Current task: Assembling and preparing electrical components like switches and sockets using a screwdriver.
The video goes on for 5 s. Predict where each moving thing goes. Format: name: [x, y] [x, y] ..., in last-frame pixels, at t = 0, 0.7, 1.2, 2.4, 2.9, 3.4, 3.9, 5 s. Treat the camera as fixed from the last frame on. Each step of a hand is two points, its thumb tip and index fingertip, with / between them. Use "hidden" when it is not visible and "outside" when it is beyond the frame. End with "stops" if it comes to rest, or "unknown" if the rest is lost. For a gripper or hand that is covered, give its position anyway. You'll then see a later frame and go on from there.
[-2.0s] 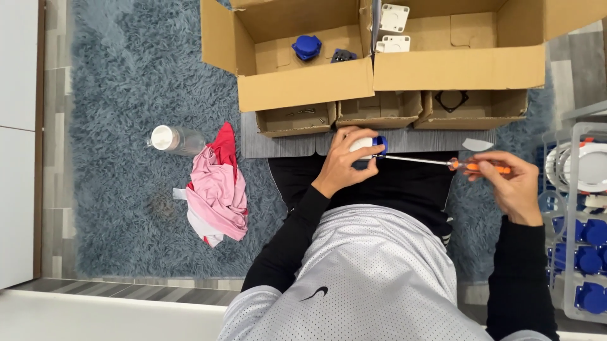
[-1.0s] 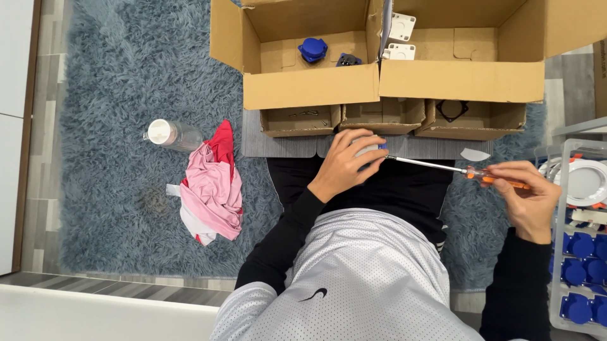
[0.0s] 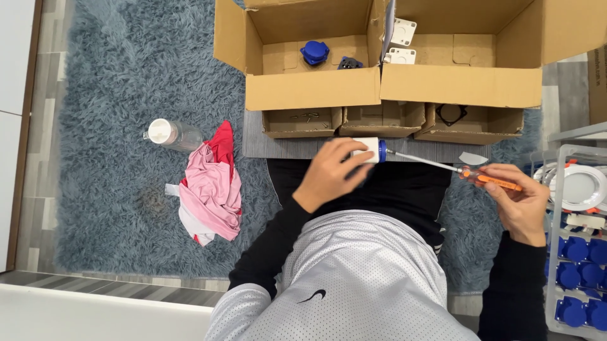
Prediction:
orange-handled screwdriver: [464, 172] [467, 174] [458, 177] [449, 177] [446, 173] [445, 175] stops
right hand: [486, 184]/[487, 172] [505, 178]/[501, 174] [495, 179]/[491, 175] [476, 174]/[471, 178] [467, 185]/[475, 170] [470, 182]/[473, 170] [470, 177]/[467, 171] [470, 171]/[462, 172]

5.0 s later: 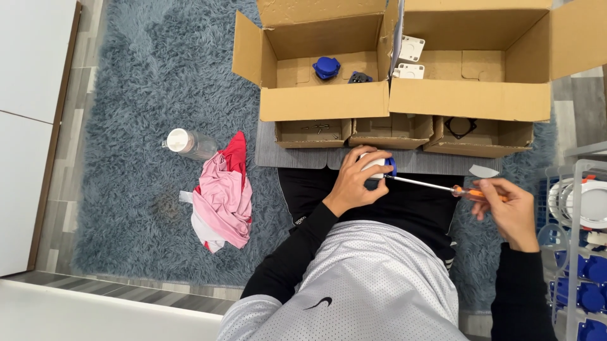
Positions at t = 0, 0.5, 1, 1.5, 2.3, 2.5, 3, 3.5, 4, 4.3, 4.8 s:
orange-handled screwdriver: [454, 190] [455, 186] [457, 185] [465, 190] [448, 196] [421, 205] [395, 217] [391, 215] [392, 214] [416, 220] [416, 220]
left hand: [384, 178]/[391, 171] [384, 177]/[391, 171] [385, 176]/[392, 170] [391, 176]/[393, 171] [373, 181]/[380, 180] [344, 161]/[353, 159] [349, 156]/[352, 149] [340, 261]/[335, 260] [310, 246]/[305, 241] [306, 257]/[302, 249] [335, 337]/[329, 312]
right hand: [481, 184]/[473, 185] [484, 187]/[476, 182] [480, 194]/[481, 183] [486, 192]/[481, 188] [469, 195]/[463, 193] [439, 203]/[433, 198] [398, 220]/[395, 212] [384, 213]/[383, 207] [385, 212]/[383, 207] [389, 211]/[387, 206] [391, 191]/[393, 167]

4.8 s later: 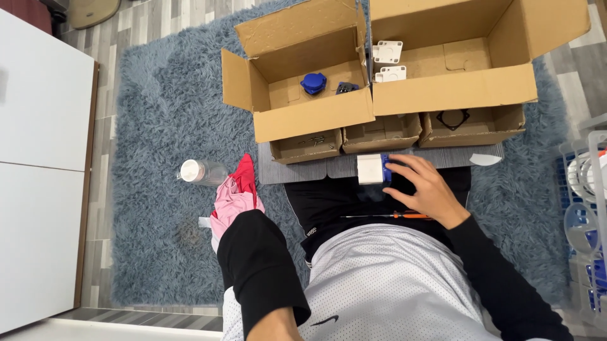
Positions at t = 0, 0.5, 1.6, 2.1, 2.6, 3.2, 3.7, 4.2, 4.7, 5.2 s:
blue and black lidded socket: [387, 170] [387, 172] [405, 181] [384, 205] [385, 211] [386, 213] [362, 197] [364, 200] [351, 200] [340, 187]
black rubber gasket: hidden hidden hidden hidden hidden [392, 209] [510, 168] [457, 124] stops
left hand: [338, 337]/[331, 313] outside/[332, 332] [379, 191]/[384, 179] [373, 201]/[383, 184] [384, 222]/[385, 198] [387, 226]/[388, 201] [365, 206]/[360, 181] [377, 218]/[365, 186] [367, 203]/[353, 186] [350, 198]/[341, 164]
right hand: [387, 188]/[385, 165] [383, 187]/[386, 165] [397, 197]/[403, 161] [384, 220]/[384, 183] [389, 229]/[384, 205] [399, 206]/[394, 209] [493, 142]/[486, 152] [404, 209]/[400, 199] [396, 225]/[395, 219] [414, 220]/[395, 211]

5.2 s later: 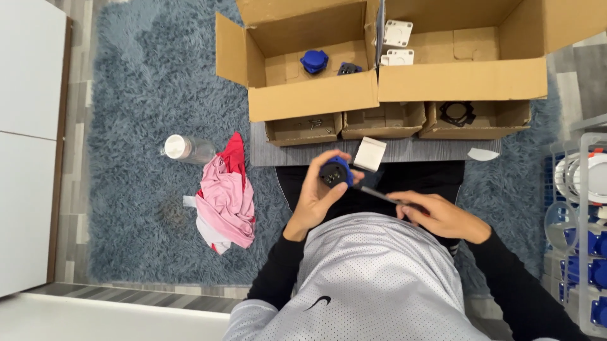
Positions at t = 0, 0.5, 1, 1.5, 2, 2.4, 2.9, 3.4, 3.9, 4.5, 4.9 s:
orange-handled screwdriver: [395, 201] [382, 186] [375, 182] [375, 182] [375, 180] [392, 183] [372, 177] [374, 182] [374, 185] [375, 201] [366, 207]
left hand: [345, 185]/[338, 149] [349, 174]/[334, 151] [357, 174]/[350, 160] [359, 175]/[356, 164] [353, 167]/[351, 158] [353, 171]/[351, 157] [351, 166]/[346, 154] [350, 164]/[342, 152] [360, 170]/[353, 157] [348, 170]/[341, 160] [352, 178]/[341, 153]
right hand: [405, 210]/[387, 200] [405, 198]/[386, 185] [406, 192]/[381, 185] [393, 193]/[375, 183] [398, 186]/[377, 179] [405, 185]/[379, 181] [397, 186]/[376, 179] [398, 189]/[377, 184] [392, 197]/[375, 189] [378, 205]/[372, 212] [367, 206]/[369, 205]

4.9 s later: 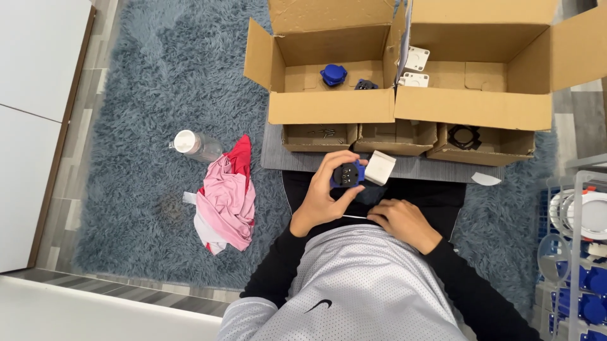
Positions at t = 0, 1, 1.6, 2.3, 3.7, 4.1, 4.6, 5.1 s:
orange-handled screwdriver: [368, 218] [407, 245] stops
blue and black lidded socket: [348, 174] [377, 208] [380, 215] [383, 218] [386, 223] [380, 224] [379, 211] [378, 215]
left hand: [363, 185]/[355, 160] [377, 196]/[386, 191] [374, 197]/[391, 206] [374, 196]/[391, 202] [384, 209]/[395, 222] [373, 196]/[391, 204] [379, 215]/[386, 197] [397, 232]/[392, 198]
right hand: [369, 217]/[371, 217] [369, 213]/[382, 188] [417, 224]/[397, 194] [370, 243]/[391, 197] [425, 196]/[399, 211] [366, 245]/[388, 206] [373, 231]/[393, 199] [398, 212]/[396, 196]

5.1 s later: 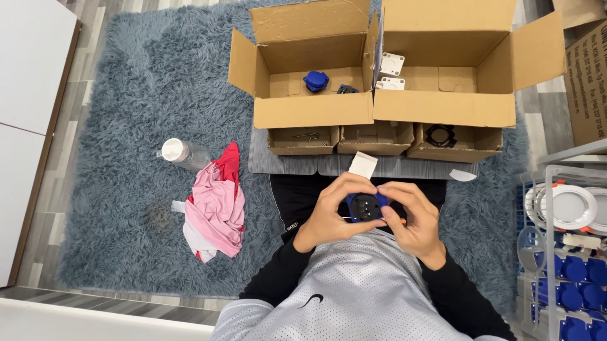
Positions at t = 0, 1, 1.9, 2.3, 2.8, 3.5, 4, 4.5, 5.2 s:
blue and black lidded socket: [365, 207] [378, 197] [381, 209] [380, 211] [382, 204] [367, 197] [364, 193] [340, 159] [317, 87]
left hand: [384, 223]/[378, 189] [379, 223]/[387, 188] [345, 199]/[371, 182] [375, 227]/[377, 190] [381, 229]/[380, 188] [377, 216]/[372, 177] [377, 210]/[377, 172] [356, 160]/[357, 145] [323, 95]/[325, 72]
right hand: [385, 205]/[382, 189] [375, 214]/[392, 180] [390, 232]/[385, 191] [390, 225]/[387, 187] [380, 222]/[391, 181] [373, 221]/[382, 175] [379, 202]/[388, 176] [376, 190]/[377, 176] [360, 184]/[364, 161]

